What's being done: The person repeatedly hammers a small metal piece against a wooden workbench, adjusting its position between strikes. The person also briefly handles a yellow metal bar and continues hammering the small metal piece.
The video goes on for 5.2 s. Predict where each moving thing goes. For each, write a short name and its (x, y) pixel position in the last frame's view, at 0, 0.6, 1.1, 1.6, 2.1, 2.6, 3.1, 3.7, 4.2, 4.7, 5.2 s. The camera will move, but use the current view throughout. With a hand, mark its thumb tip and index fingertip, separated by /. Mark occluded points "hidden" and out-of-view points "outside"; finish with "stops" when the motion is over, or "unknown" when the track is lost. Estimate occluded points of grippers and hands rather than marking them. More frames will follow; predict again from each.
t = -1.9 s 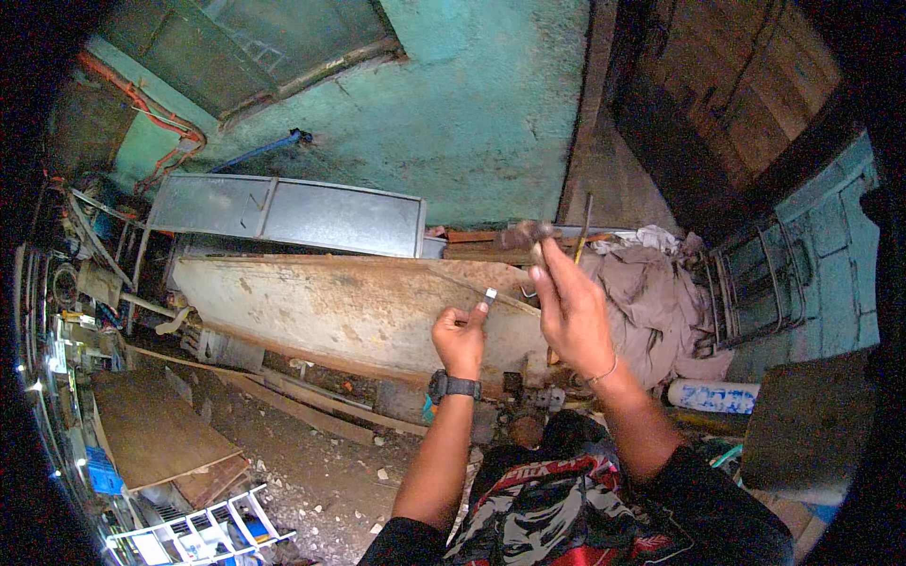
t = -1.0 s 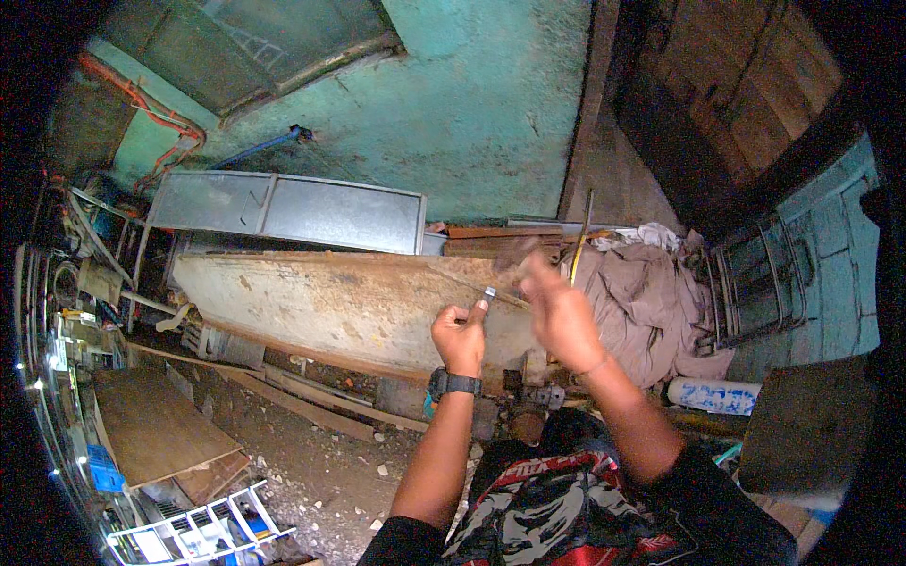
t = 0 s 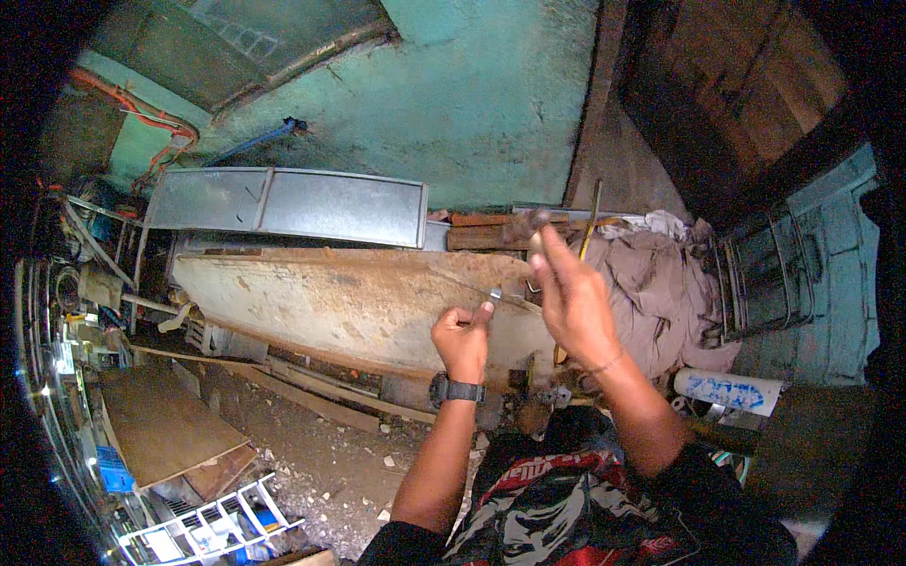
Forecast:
ball-peen hammer with wooden handle: (537, 239) (528, 228) (443, 217) (429, 242) (430, 235) (418, 202) (415, 175) (417, 244) (414, 220) (414, 180) (426, 241)
small bent metal strip: (494, 296) (429, 272) (421, 279) stops
left hand: (488, 305)/(479, 322) (427, 284)/(420, 300) (416, 287)/(412, 303) stops
right hand: (541, 268)/(547, 230) (527, 247)/(533, 223) (447, 224)/(444, 214) (444, 252)/(433, 228) (449, 244)/(439, 224) (433, 211)/(425, 189) (438, 199)/(430, 179) (428, 253)/(425, 239) (428, 221)/(425, 216) (429, 205)/(424, 188) (437, 248)/(437, 240)

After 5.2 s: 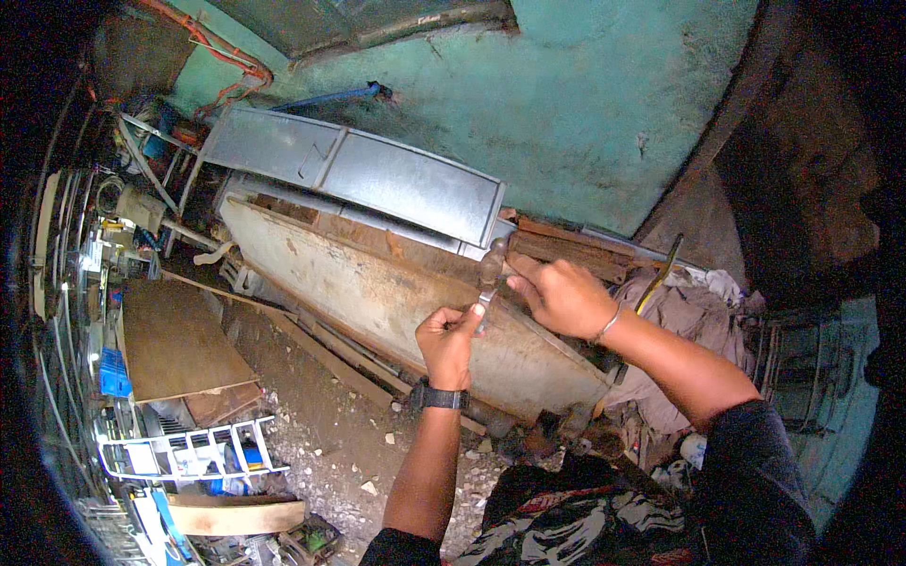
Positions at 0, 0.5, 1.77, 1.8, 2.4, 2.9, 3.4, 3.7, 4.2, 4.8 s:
ball-peen hammer with wooden handle: (503, 269) (494, 257) (501, 280) (499, 280) (520, 200) (526, 206) (553, 282) (524, 386) (496, 543) outside
small bent metal strip: (484, 300) (485, 298) (483, 306) (483, 305) (482, 300) (485, 298) (459, 299) (443, 353) (415, 503) outside
left hand: (478, 308)/(471, 322) (477, 309)/(470, 323) (479, 309)/(473, 322) (479, 309)/(472, 322) (476, 305)/(472, 303) (491, 320)/(478, 299) (458, 331)/(457, 318) (441, 386)/(440, 368) (388, 515)/(396, 485) outside/(369, 551)
right hand: (514, 282)/(514, 269) (505, 269)/(509, 263) (515, 284)/(515, 272) (513, 294)/(514, 282) (526, 208)/(521, 212) (529, 213)/(523, 218) (510, 258)/(516, 256) (471, 335)/(480, 316) (450, 510)/(463, 490) outside/(463, 562)

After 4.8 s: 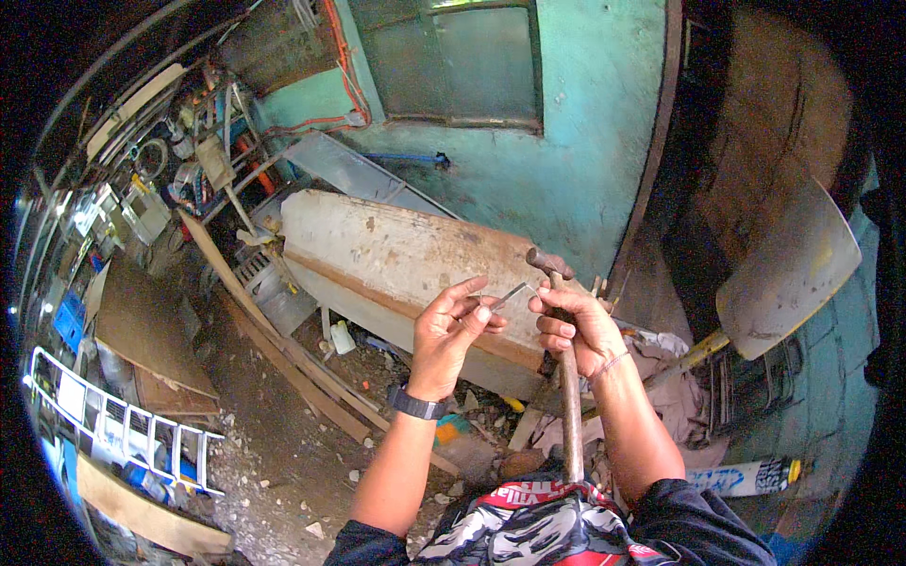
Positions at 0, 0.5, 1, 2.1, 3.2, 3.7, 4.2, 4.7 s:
ball-peen hammer with wooden handle: (568, 359) (595, 352) (596, 370) (590, 368) (579, 364) (574, 362) (560, 376) (590, 355)
small bent metal strip: (510, 294) (536, 285) (541, 290) (542, 289) (530, 284) (527, 284) (510, 281) (528, 276)
left hand: (489, 312)/(484, 283) (516, 312)/(509, 281) (517, 295)/(512, 265) (521, 291)/(515, 256) (511, 291)/(506, 257) (508, 292)/(500, 256) (489, 288)/(481, 262) (519, 283)/(508, 279)
right hand: (548, 291)/(549, 285) (569, 278)/(565, 276) (569, 302)/(561, 302) (566, 301)/(560, 301) (555, 297)/(552, 298) (552, 296)/(551, 294) (547, 311)/(545, 312) (580, 309)/(581, 310)

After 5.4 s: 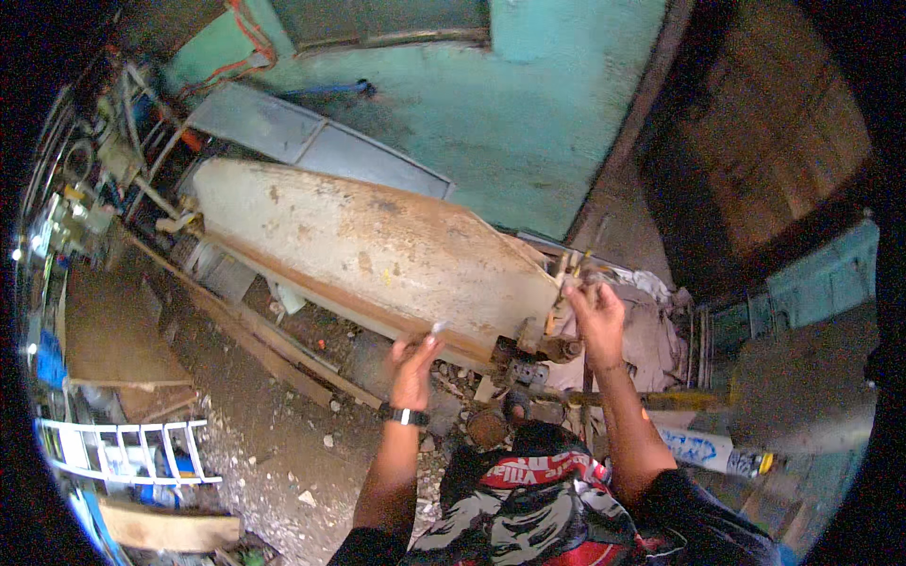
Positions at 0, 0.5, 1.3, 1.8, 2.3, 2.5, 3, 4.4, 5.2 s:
ball-peen hammer with wooden handle: (589, 333) (641, 270) (626, 266) (626, 271) (622, 270) (623, 269) (623, 268) (629, 255) (632, 257)
small bent metal strip: (435, 330) (421, 362) (452, 353) stops
yellow metal clamp lever: (592, 248) (597, 255) (603, 263) (602, 267) (597, 266) (598, 265) (599, 264) (606, 255) (609, 252)
left hand: (429, 341)/(423, 337) (424, 369)/(422, 364) (455, 381)/(449, 377) (457, 383)/(452, 378) (457, 380)/(453, 376) (458, 381)/(453, 378) (455, 380)/(451, 377) (459, 375)/(456, 369) (461, 372)/(457, 365)
right hand: (572, 284)/(576, 284) (638, 212)/(636, 225) (615, 225)/(622, 227) (615, 225)/(624, 223) (613, 225)/(622, 219) (612, 225)/(622, 220) (612, 223)/(622, 217) (616, 221)/(621, 232) (615, 233)/(627, 226)

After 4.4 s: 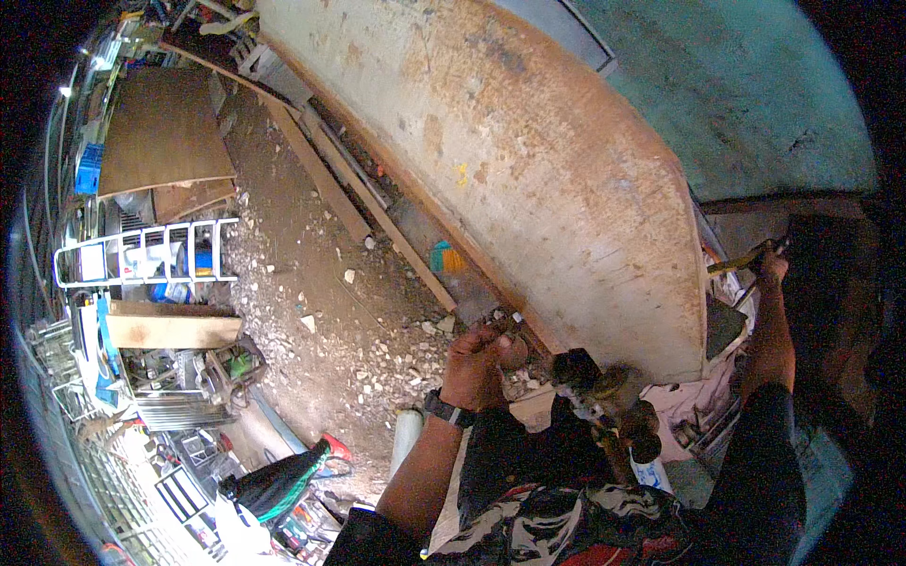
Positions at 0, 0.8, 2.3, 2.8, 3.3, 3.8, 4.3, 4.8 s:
ball-peen hammer with wooden handle: (755, 282) (754, 283) (756, 285) (762, 296) (775, 362) (596, 498) (420, 504) (359, 388)
yellow metal clamp lever: (736, 262) (739, 259) (736, 263) (741, 273) (722, 338) (650, 454) stops
left hand: (504, 342)/(505, 327) (508, 343)/(509, 325) (506, 339)/(509, 335) (498, 350)/(491, 316) (457, 378)/(461, 357) (453, 419)/(463, 396) (467, 510)/(492, 490) (367, 397)/(366, 391)
right hand: (768, 238)/(763, 251) (757, 246)/(771, 249) (767, 244)/(770, 264) (775, 256)/(779, 268) (768, 348)/(782, 352) (592, 489)/(620, 488) (407, 538)/(399, 520) unknown

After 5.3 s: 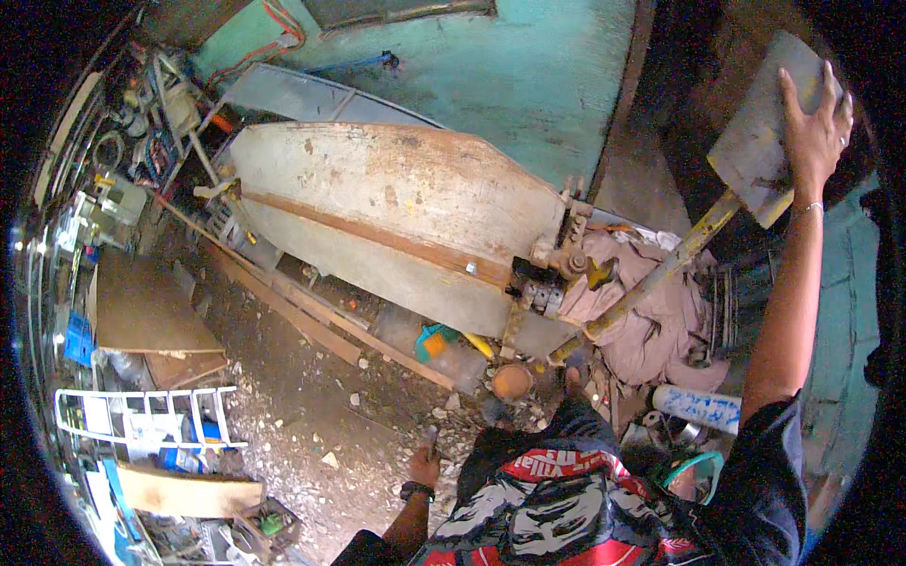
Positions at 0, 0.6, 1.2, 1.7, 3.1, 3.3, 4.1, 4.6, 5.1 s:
ball-peen hammer with wooden handle: (430, 443) (484, 456) (491, 443) (500, 475) (503, 478) (502, 476) (502, 481) (501, 483) (472, 484)
metal bender arm with cylindrical counterweight: (772, 130) (717, 122) (707, 123) (700, 128) (693, 139) (692, 141) (690, 142) (692, 144) (702, 128)
left hand: (436, 452)/(432, 449) (494, 464)/(491, 467) (504, 450)/(501, 454) (521, 488)/(517, 485) (521, 489)/(518, 490) (520, 485)/(516, 486) (518, 492)/(515, 495) (514, 492)/(512, 496) (484, 490)/(487, 493)

